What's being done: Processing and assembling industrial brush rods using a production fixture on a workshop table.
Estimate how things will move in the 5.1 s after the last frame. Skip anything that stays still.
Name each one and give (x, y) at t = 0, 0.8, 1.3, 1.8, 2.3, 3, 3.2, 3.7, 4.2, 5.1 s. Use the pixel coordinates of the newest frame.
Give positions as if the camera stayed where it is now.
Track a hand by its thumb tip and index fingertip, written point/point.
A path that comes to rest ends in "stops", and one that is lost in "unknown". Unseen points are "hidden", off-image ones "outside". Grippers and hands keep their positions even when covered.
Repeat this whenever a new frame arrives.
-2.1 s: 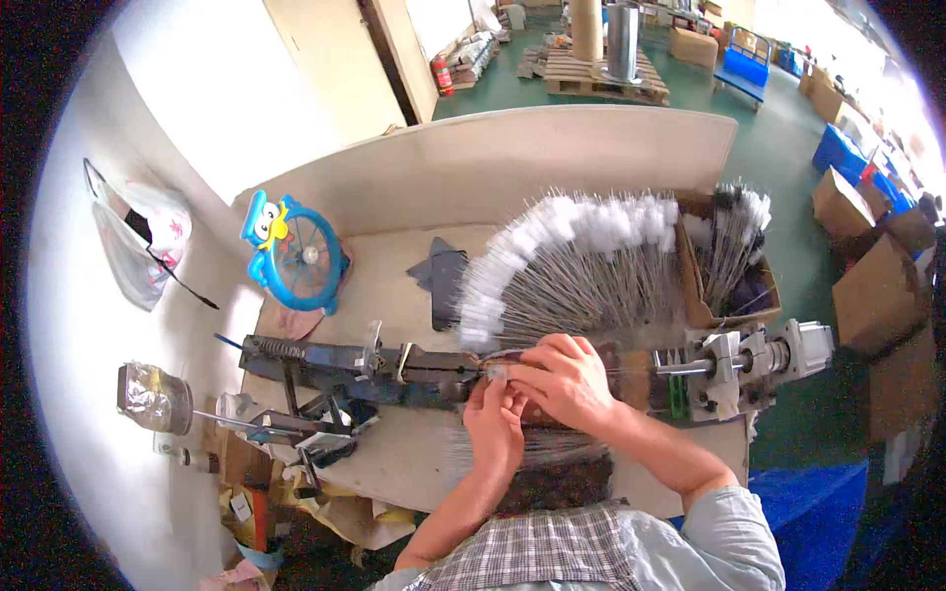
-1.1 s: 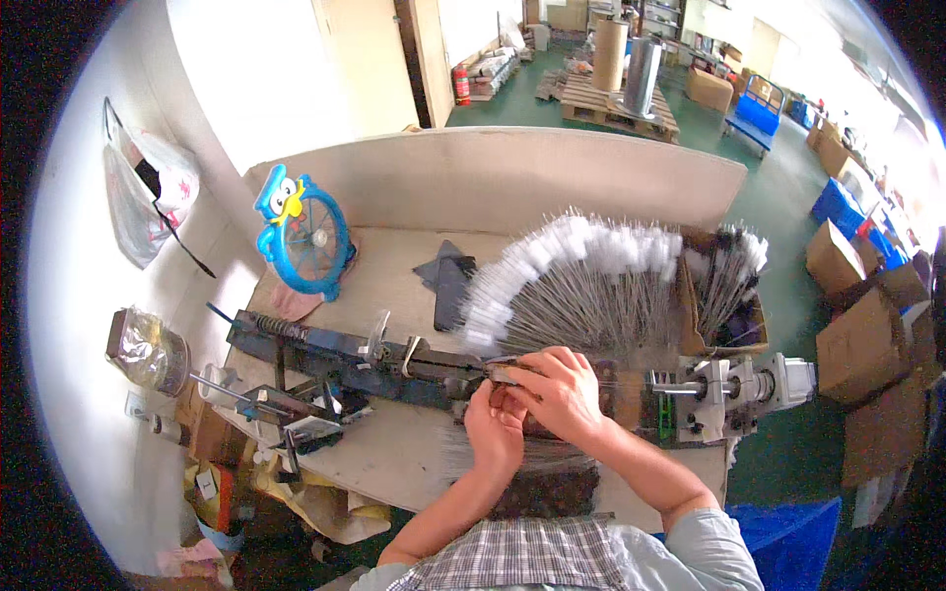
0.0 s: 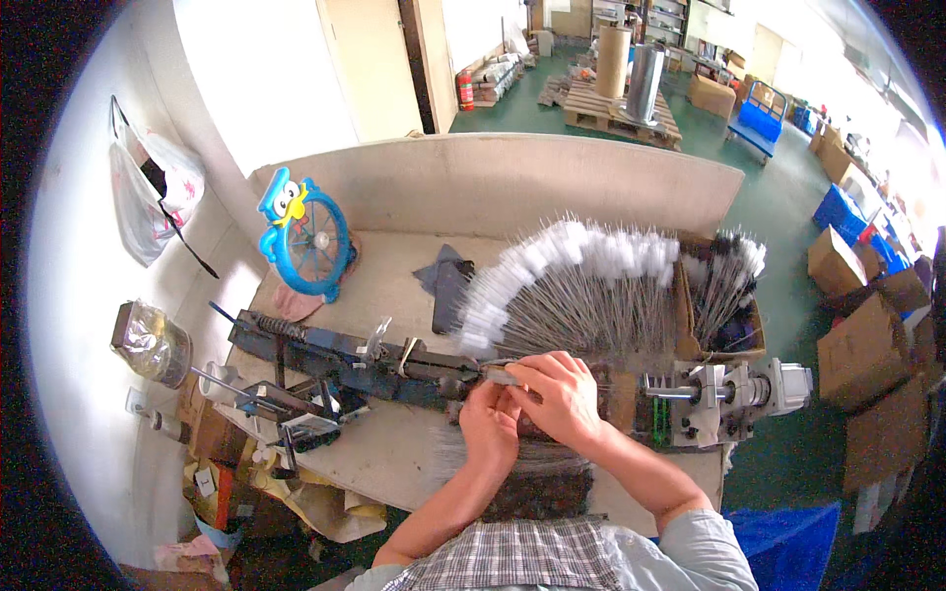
white-wrapped clamp lever: hidden (493, 406) (493, 406) (493, 406) (450, 399) (422, 404) (422, 404) (422, 404) (422, 404) (484, 413)
wire brush rod with white bristles: hidden hidden hidden hidden hidden hidden hidden (577, 393) (574, 383) (560, 381)
left hand: (487, 381)/(500, 378) (470, 410)/(487, 398) (258, 460)/(273, 465) (362, 456)/(373, 453) (428, 384)/(455, 400) (614, 382)/(617, 379) (574, 350)/(574, 346) (512, 444)/(521, 432) (530, 451)/(534, 441) (491, 413)/(476, 426)
right hand: (514, 392)/(515, 369) (486, 506)/(453, 446) outside/(346, 557) (537, 504)/(499, 412) (592, 453)/(590, 450) (599, 463)/(590, 453) (606, 461)/(597, 445) (628, 399)/(627, 391) (628, 391)/(627, 386) (487, 381)/(490, 377)

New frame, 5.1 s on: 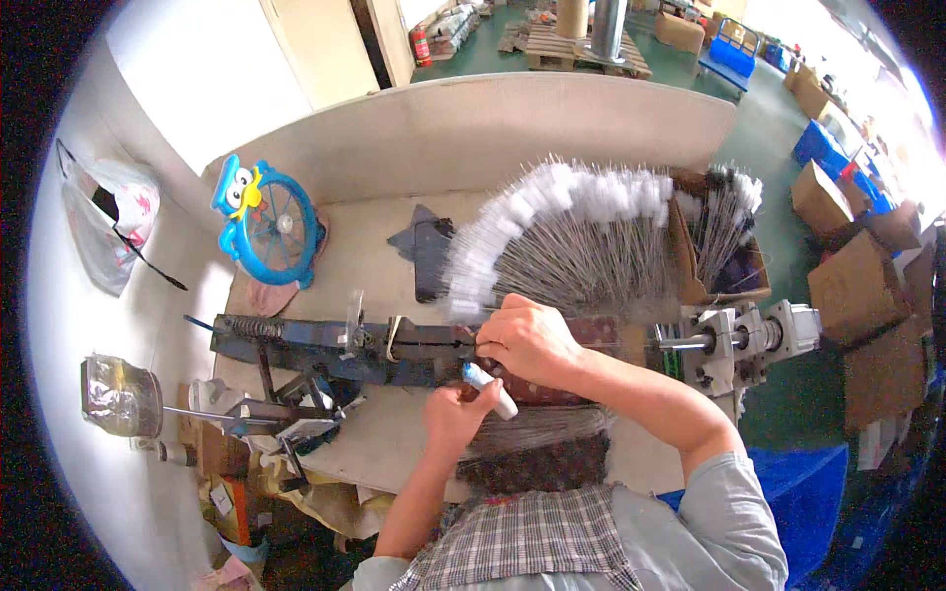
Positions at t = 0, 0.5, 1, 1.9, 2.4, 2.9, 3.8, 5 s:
small yellow bristle clip: hidden hidden (515, 380) (566, 344) (495, 334) (515, 349) hidden hidden
left hand: (495, 384)/(481, 399) (497, 400)/(486, 398) (341, 415)/(351, 417) (549, 359)/(556, 363) (495, 355)/(503, 359) (474, 350)/(508, 347) (496, 358)/(498, 358) (493, 356)/(494, 355)
right hand: (488, 353)/(490, 348) (513, 367)/(507, 354) (524, 387)/(517, 376) (585, 349)/(578, 337) (513, 338)/(514, 326) (516, 352)/(514, 341) (519, 367)/(508, 345) unknown

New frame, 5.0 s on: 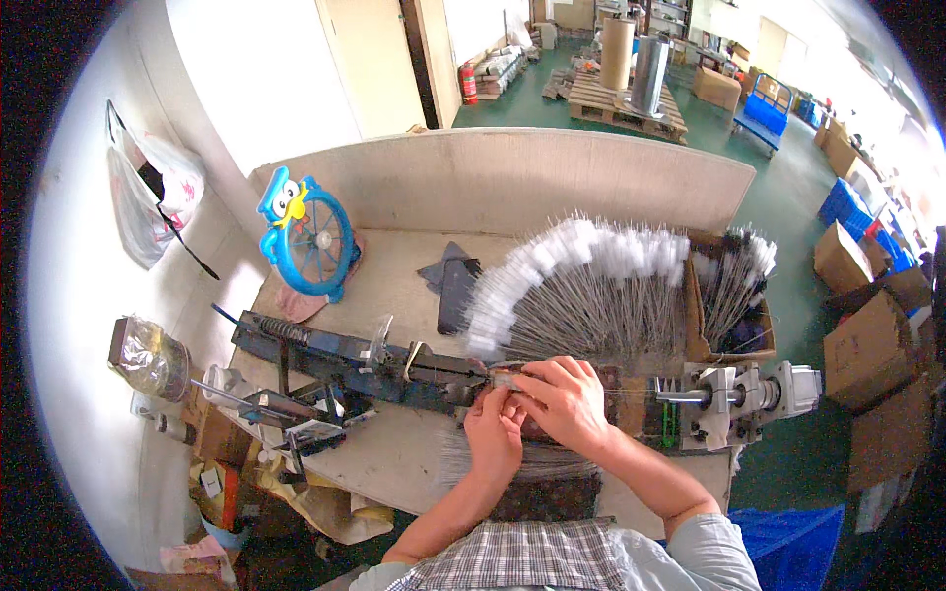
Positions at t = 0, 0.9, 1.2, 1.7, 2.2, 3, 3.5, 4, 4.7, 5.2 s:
white-wrapped clamp lever: (493, 418) (493, 418) (493, 418) (493, 418) (512, 426) (434, 409) (434, 409) (434, 409) (434, 409) (494, 420)
wire brush rod with white bristles: hidden hidden hidden hidden hidden hidden hidden (585, 370) (574, 386) (571, 385)
left hand: (500, 388)/(501, 387) (482, 414)/(495, 401) (328, 450)/(338, 447) (293, 463)/(305, 460) (512, 416)/(514, 420) (634, 391)/(636, 380) (599, 362)/(605, 339) (497, 448)/(502, 436) (491, 447)/(492, 441) (490, 411)/(480, 430)

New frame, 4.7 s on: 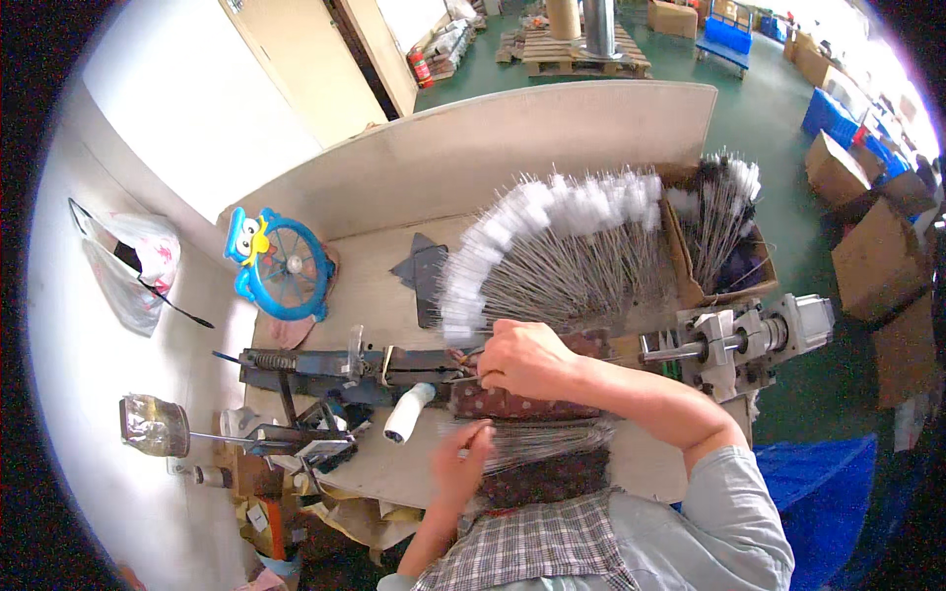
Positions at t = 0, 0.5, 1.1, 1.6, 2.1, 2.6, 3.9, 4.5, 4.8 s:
white-wrapped clamp lever: (406, 412) (476, 410) (465, 405) (477, 407) stops
small yellow bristle clip: hidden hidden (481, 388) (510, 405) (527, 394) (527, 394) (496, 350) (505, 367) (495, 370)
left hand: (487, 434)/(488, 427) (479, 398)/(476, 417) (492, 407)/(481, 406) (350, 440)/(366, 437) (346, 475)/(340, 474) (369, 428)/(381, 429) (484, 373)/(496, 376) (460, 371)/(496, 371) (458, 378)/(479, 372)
right hand: (488, 385)/(492, 375) (477, 371)/(479, 367) (506, 390)/(496, 380) (515, 412)/(515, 399) (532, 396)/(530, 384) (532, 398)/(530, 385) (511, 351)/(511, 340) (504, 368)/(502, 353) (490, 380)/(486, 356)

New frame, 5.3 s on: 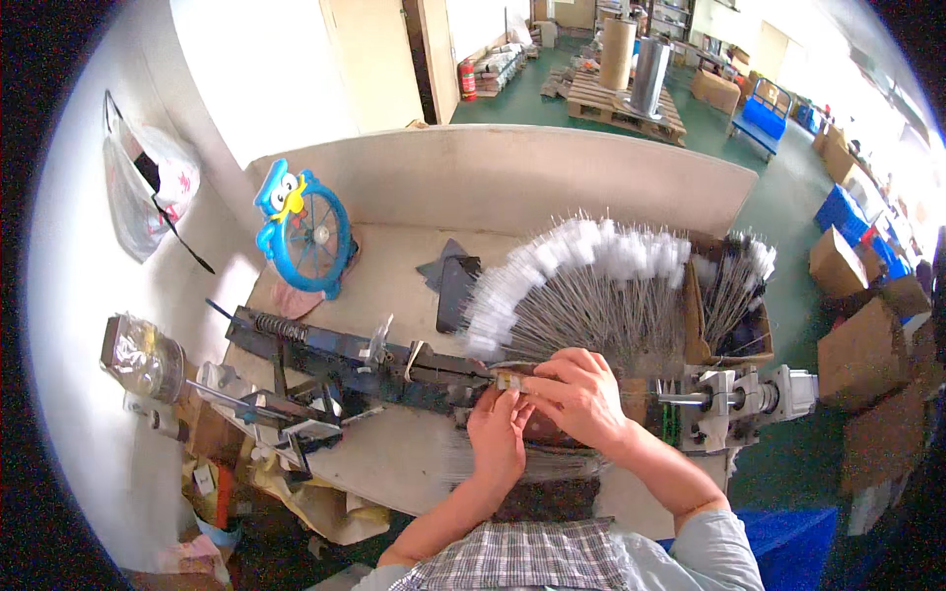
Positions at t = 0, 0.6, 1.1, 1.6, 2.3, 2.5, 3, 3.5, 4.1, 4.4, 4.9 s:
white-wrapped clamp lever: (492, 422) (492, 422) (492, 422) (492, 422) (492, 422) (492, 422) (492, 422) (492, 422) (500, 424) (434, 411) (425, 410)
small yellow bristle clip: (517, 383) hidden hidden hidden hidden hidden (523, 405) stops
wire brush rod with white bristles: (573, 389) (572, 388) (574, 389) (574, 390) (561, 393) (570, 395) (603, 392) (603, 392) (603, 392) (603, 392) (597, 412)
black bristle feeder lever: (299, 458) (299, 458) (299, 458) (299, 458) (299, 458) (299, 458) (299, 458) (275, 450) (291, 462) stops
left hand: (512, 392)/(509, 388) (487, 390)/(501, 388) (499, 390)/(503, 393) (508, 392)/(508, 394) (464, 391)/(501, 380) (461, 393)/(509, 383) (424, 434)/(429, 424) (259, 457)/(277, 462) (505, 418)/(507, 417) (420, 416)/(455, 429) (638, 393)/(642, 384)
right hand: (535, 404)/(528, 383) (511, 398)/(510, 372) (529, 400)/(524, 382) (530, 399)/(526, 384) (553, 405)/(552, 388) (555, 410)/(555, 398) (578, 458)/(573, 447) (591, 460)/(595, 453) (600, 454)/(600, 450) (595, 443)/(593, 438) (598, 447)/(594, 440)

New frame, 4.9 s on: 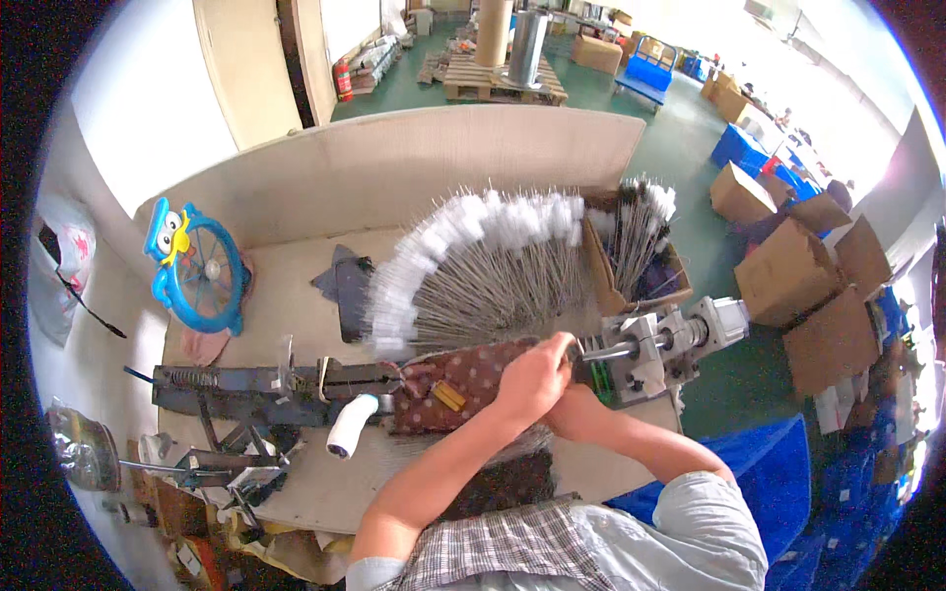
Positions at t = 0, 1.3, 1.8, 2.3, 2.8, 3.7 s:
white-wrapped clamp lever: (350, 424) (350, 424) (350, 424) (350, 424) (429, 418) (420, 422)
small yellow bristle clip: (448, 396) (448, 396) (448, 396) (448, 396) (453, 402) (461, 413)
thin folded wire rod: hidden (492, 360) (476, 389) (493, 370) (508, 367) (492, 369)
left hand: (563, 358)/(565, 348) (538, 339)/(553, 330) (525, 365)/(535, 369) (403, 432)/(408, 426) (427, 412)/(419, 425) (308, 449)/(321, 452)
right hand: (538, 419)/(533, 413) (590, 333)/(577, 326) (575, 373)/(563, 363) (427, 388)/(424, 380) (421, 380)/(421, 376) (470, 420)/(462, 406)

